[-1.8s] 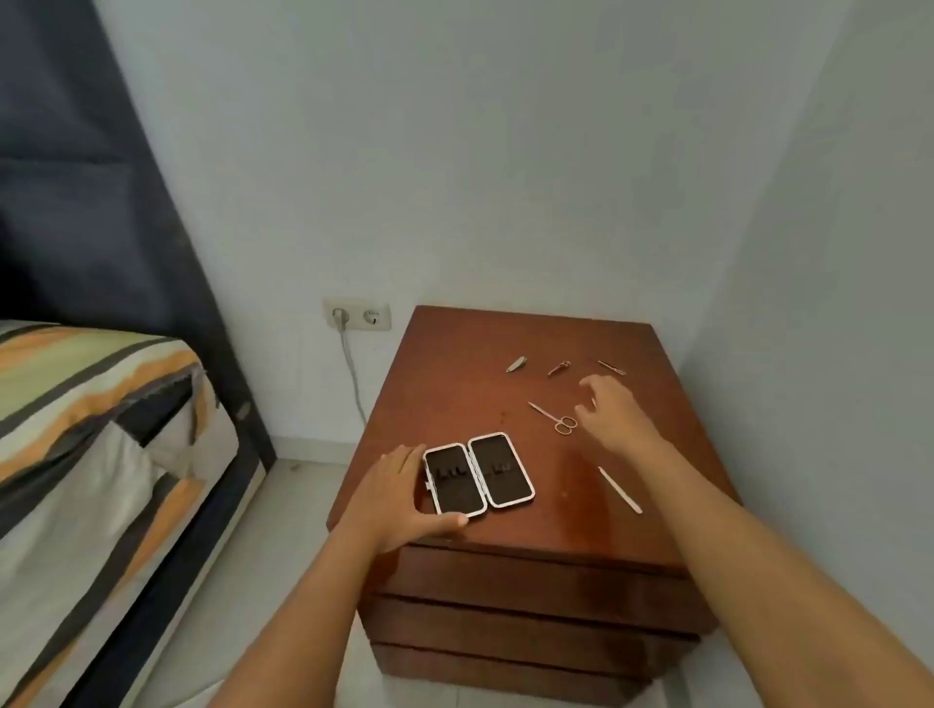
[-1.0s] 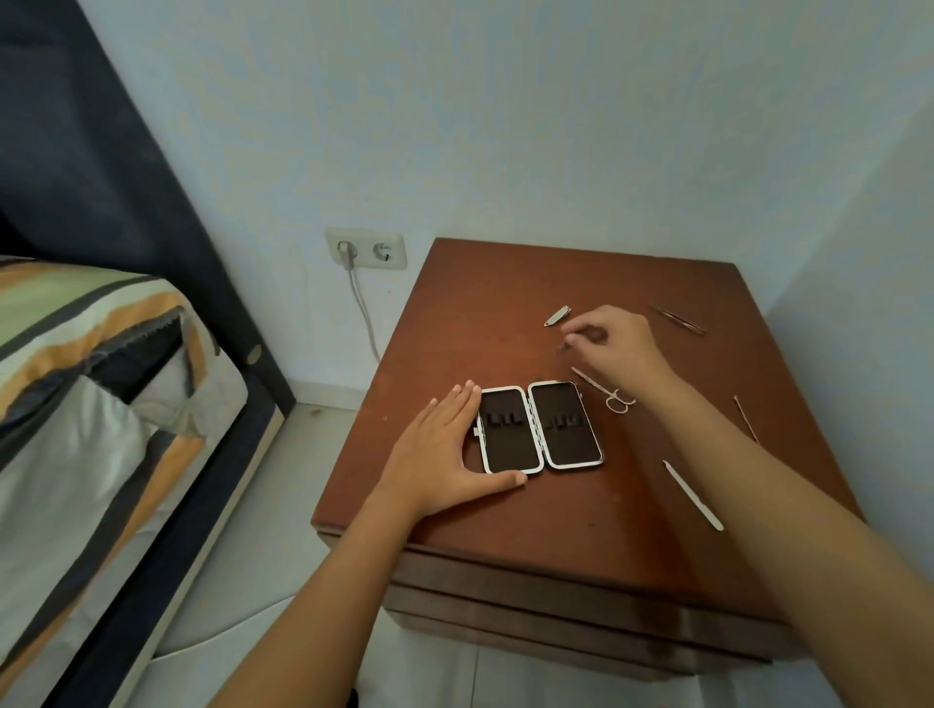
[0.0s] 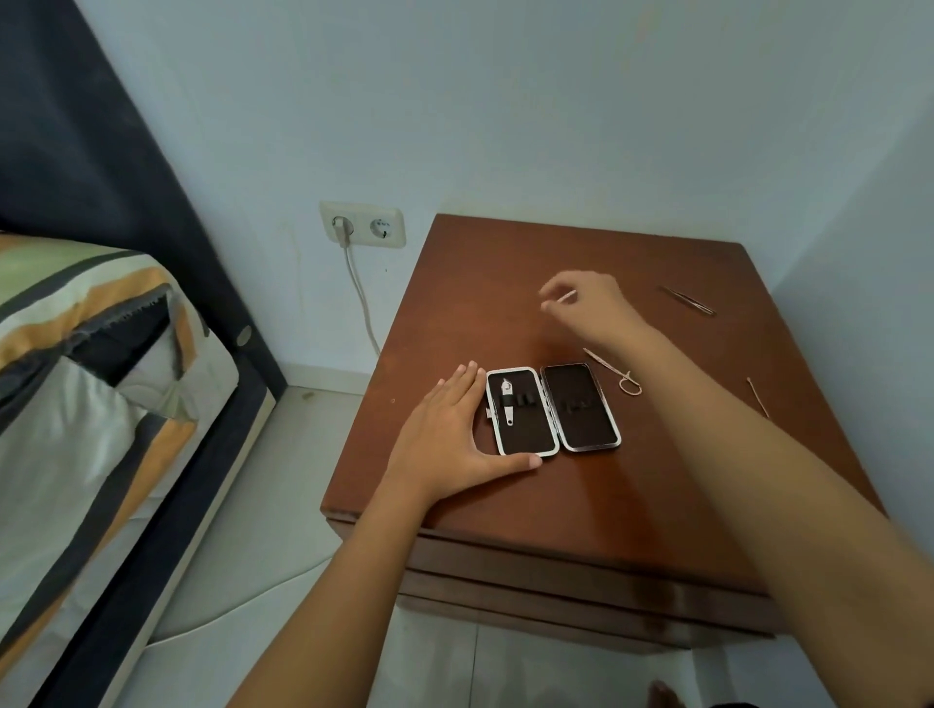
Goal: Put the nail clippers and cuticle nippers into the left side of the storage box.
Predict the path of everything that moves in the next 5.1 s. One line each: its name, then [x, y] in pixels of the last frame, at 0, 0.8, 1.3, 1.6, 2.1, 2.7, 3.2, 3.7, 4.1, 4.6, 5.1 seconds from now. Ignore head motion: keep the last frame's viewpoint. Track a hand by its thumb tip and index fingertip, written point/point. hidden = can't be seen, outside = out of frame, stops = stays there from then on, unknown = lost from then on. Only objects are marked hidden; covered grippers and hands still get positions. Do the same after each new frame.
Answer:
silver nail clipper: [563, 298] [529, 320] [529, 371] [528, 385] [527, 393] [531, 404] stops
small cuticle scissors: [617, 374] [617, 374] [617, 374] [617, 374] [617, 374] [619, 374] [572, 410] [545, 449] [544, 449] [537, 438] [527, 427]
left hand: [541, 461]/[484, 357] [538, 457]/[485, 356] [540, 458]/[489, 357] [540, 457]/[488, 357] [539, 461]/[484, 359] [541, 461]/[487, 357] [534, 459]/[499, 367] [531, 469]/[495, 378] stops
right hand: [545, 302]/[538, 296] [522, 320]/[524, 302] [517, 377]/[518, 357] [518, 384]/[512, 370] [529, 407]/[517, 377] [630, 381]/[637, 384] [587, 419]/[592, 437] [559, 453]/[564, 470] [558, 454]/[563, 472] [555, 440]/[561, 457] [533, 450]/[525, 432]

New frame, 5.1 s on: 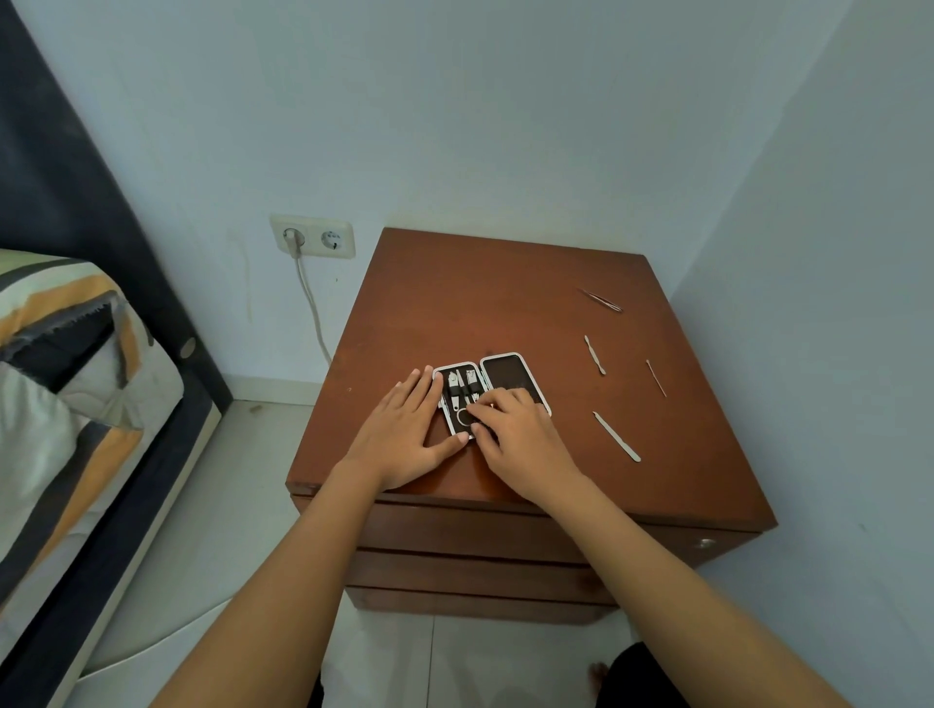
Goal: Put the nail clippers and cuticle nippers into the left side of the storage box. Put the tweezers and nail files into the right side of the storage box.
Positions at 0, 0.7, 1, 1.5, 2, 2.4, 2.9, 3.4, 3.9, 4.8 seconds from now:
metal tweezers: [600, 301] [585, 302] [557, 309] [514, 354] [497, 341] [505, 351] [509, 384] stops
right hand: [474, 421]/[467, 408] [600, 308]/[597, 310] [576, 314]/[571, 316] [525, 334]/[527, 343] [485, 326]/[486, 326] [496, 320]/[496, 325] [493, 363]/[491, 345] [507, 388]/[504, 358] [524, 405]/[521, 375] [615, 436]/[615, 448]

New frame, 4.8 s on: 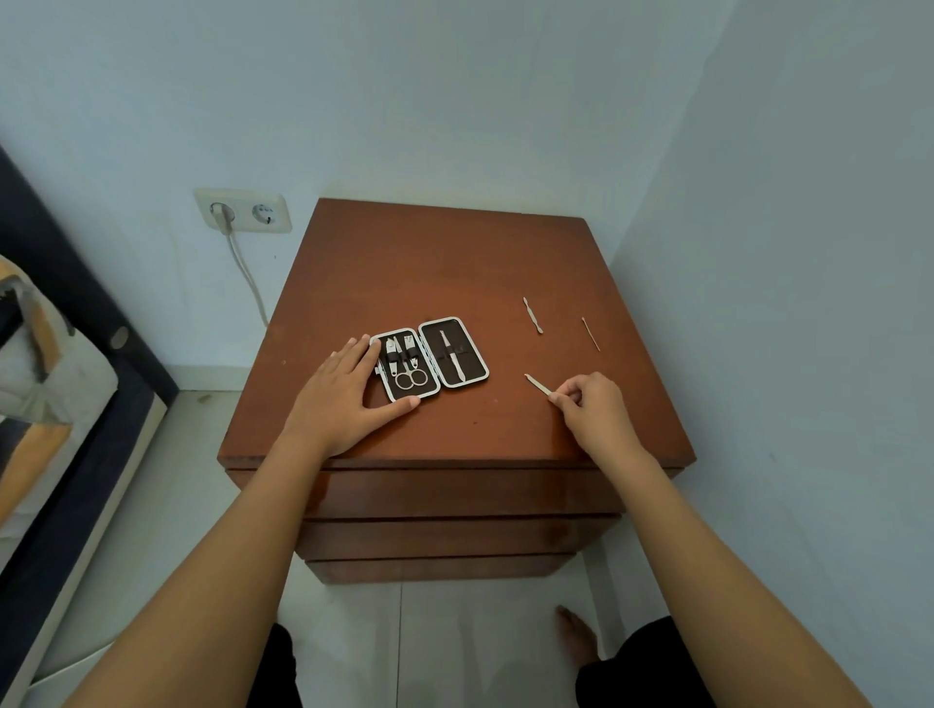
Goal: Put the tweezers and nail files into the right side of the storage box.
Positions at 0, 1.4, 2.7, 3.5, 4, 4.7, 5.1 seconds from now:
flat pointed nail file: [547, 391] [563, 405] [455, 377] [440, 360] stops
metal cuticle pusher: [533, 315] [533, 315] [533, 315] [534, 315] [503, 337] [478, 369] [475, 367]
right hand: [551, 392]/[552, 403] [568, 413]/[575, 408] [461, 376]/[455, 372] [527, 319]/[538, 328] [516, 344]/[516, 356] [486, 373]/[482, 376] [480, 375]/[482, 371]

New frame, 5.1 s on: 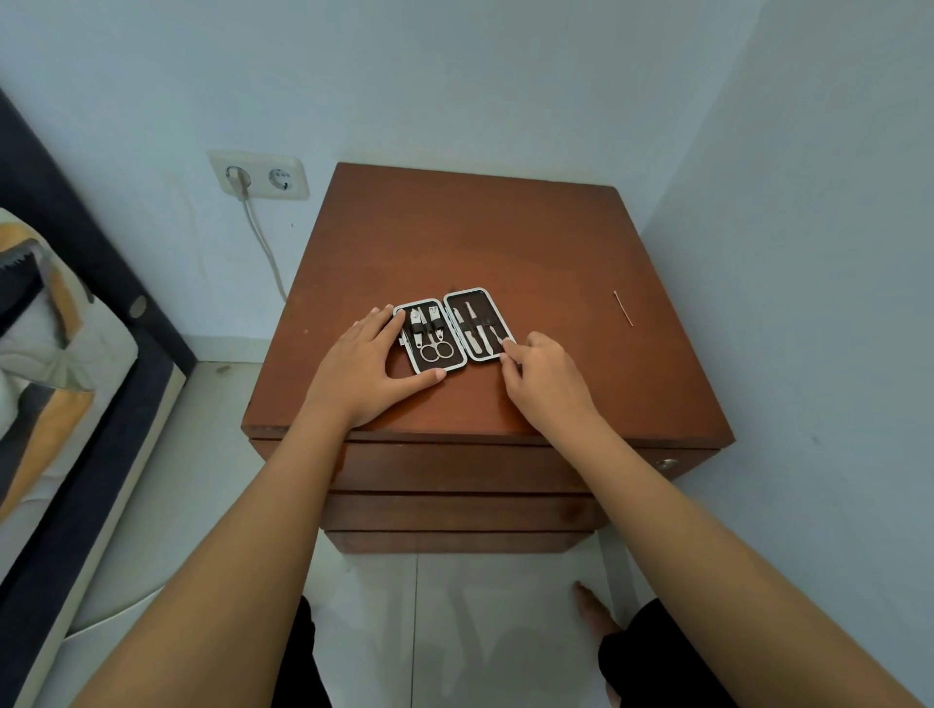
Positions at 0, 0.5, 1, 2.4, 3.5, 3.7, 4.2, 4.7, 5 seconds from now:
checkered manicure case: [455, 331] [455, 331] [455, 330] [458, 330] [455, 330] [455, 331] [455, 329] [465, 342] [482, 345]
metal cuticle pusher: [502, 340] [494, 323] stops
thin metal ear pick: [623, 307] [623, 307] [623, 307] [614, 311] [490, 332] [485, 324] [498, 327] stops
left hand: [443, 369]/[404, 300] [442, 369]/[403, 300] [443, 369]/[403, 299] [442, 370]/[404, 301] [443, 369]/[403, 299] [443, 370]/[404, 301] [445, 370]/[403, 302] [445, 380]/[409, 310] [450, 382]/[432, 340]
right hand: [509, 348]/[510, 344] [487, 345]/[499, 313] [494, 359]/[504, 332] [628, 316]/[628, 320] [494, 341]/[491, 335] [486, 344]/[488, 318] [494, 353]/[497, 332] [536, 335]/[526, 341] [543, 314]/[533, 316]

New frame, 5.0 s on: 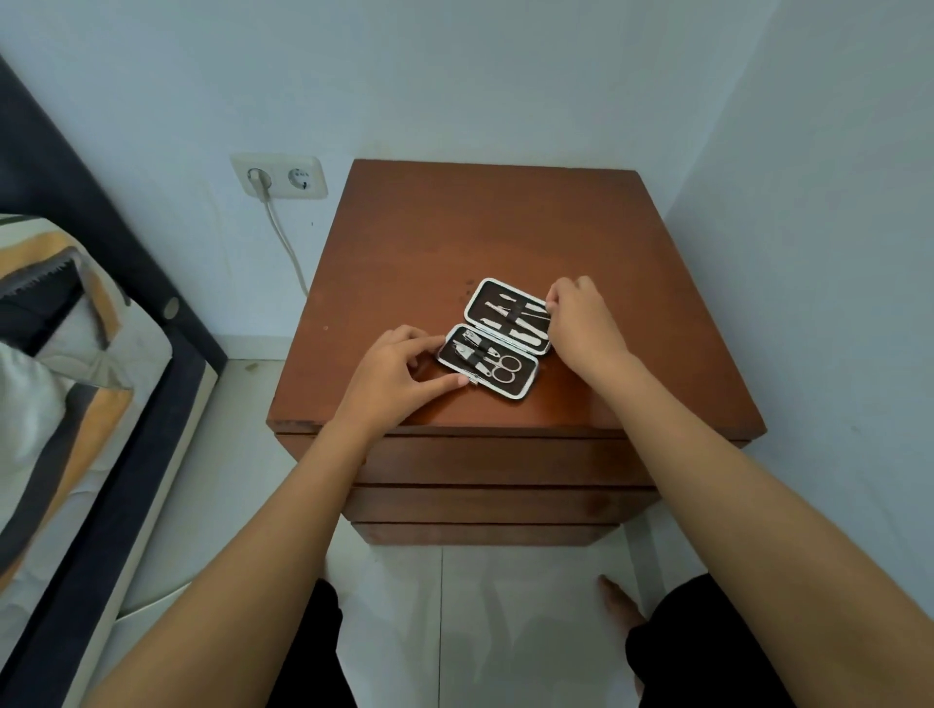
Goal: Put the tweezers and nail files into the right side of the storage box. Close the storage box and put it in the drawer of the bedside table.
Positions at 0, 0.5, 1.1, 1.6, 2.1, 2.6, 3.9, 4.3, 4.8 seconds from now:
checkered manicure case: [499, 337] [501, 347] [502, 347] [508, 349] [508, 349] [508, 349] [510, 355] [511, 422] [506, 571]
wooden drawer with lock: [508, 461] [508, 461] [508, 461] [508, 461] [506, 466] [516, 600] [531, 675] stops
left hand: [467, 375]/[449, 334] [489, 368]/[458, 343] [482, 358]/[449, 321] [314, 410]/[278, 387] [298, 421]/[282, 406] [267, 582]/[222, 553] [436, 369]/[403, 319] [429, 377]/[399, 329] [421, 404]/[396, 358]
right hand: [560, 304]/[551, 307] [542, 355]/[532, 343] [535, 352]/[545, 322] [744, 432]/[758, 412] [732, 442]/[743, 431] [797, 590]/[807, 564] [487, 367]/[489, 304] [475, 417]/[486, 351] [478, 554]/[486, 488]

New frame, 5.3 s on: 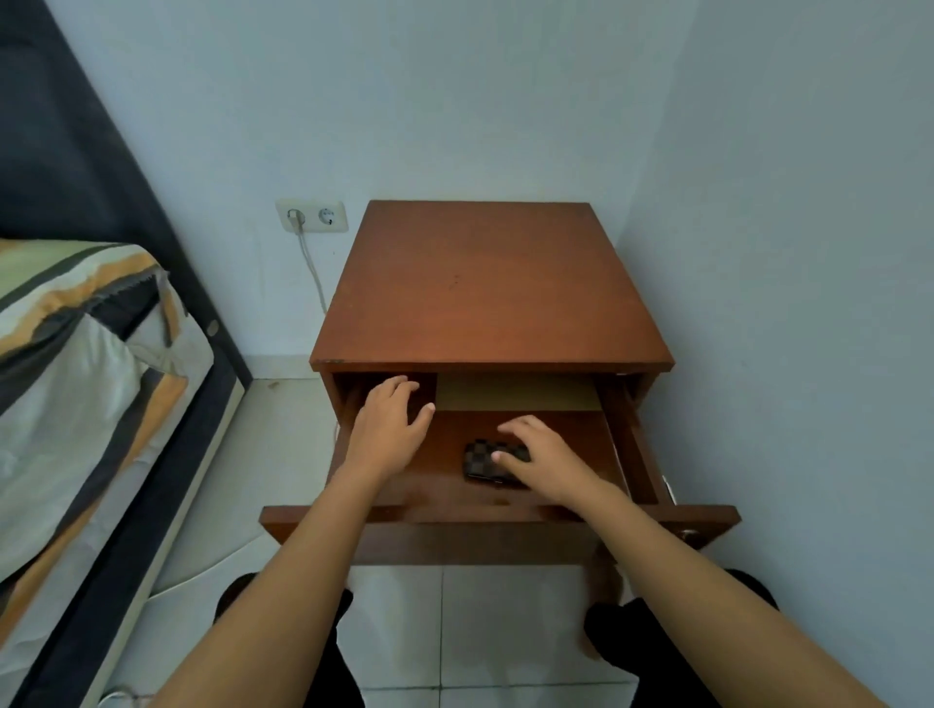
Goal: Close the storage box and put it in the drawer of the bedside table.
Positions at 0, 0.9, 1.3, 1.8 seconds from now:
wooden drawer with lock: [499, 533] [496, 478] [491, 418] [488, 403]
left hand: [431, 400]/[417, 377] [448, 461]/[454, 440] [454, 396]/[434, 354] [448, 381]/[434, 352]
right hand: [493, 451]/[497, 423] [533, 462]/[521, 444] [524, 399]/[530, 360] [526, 384]/[525, 359]

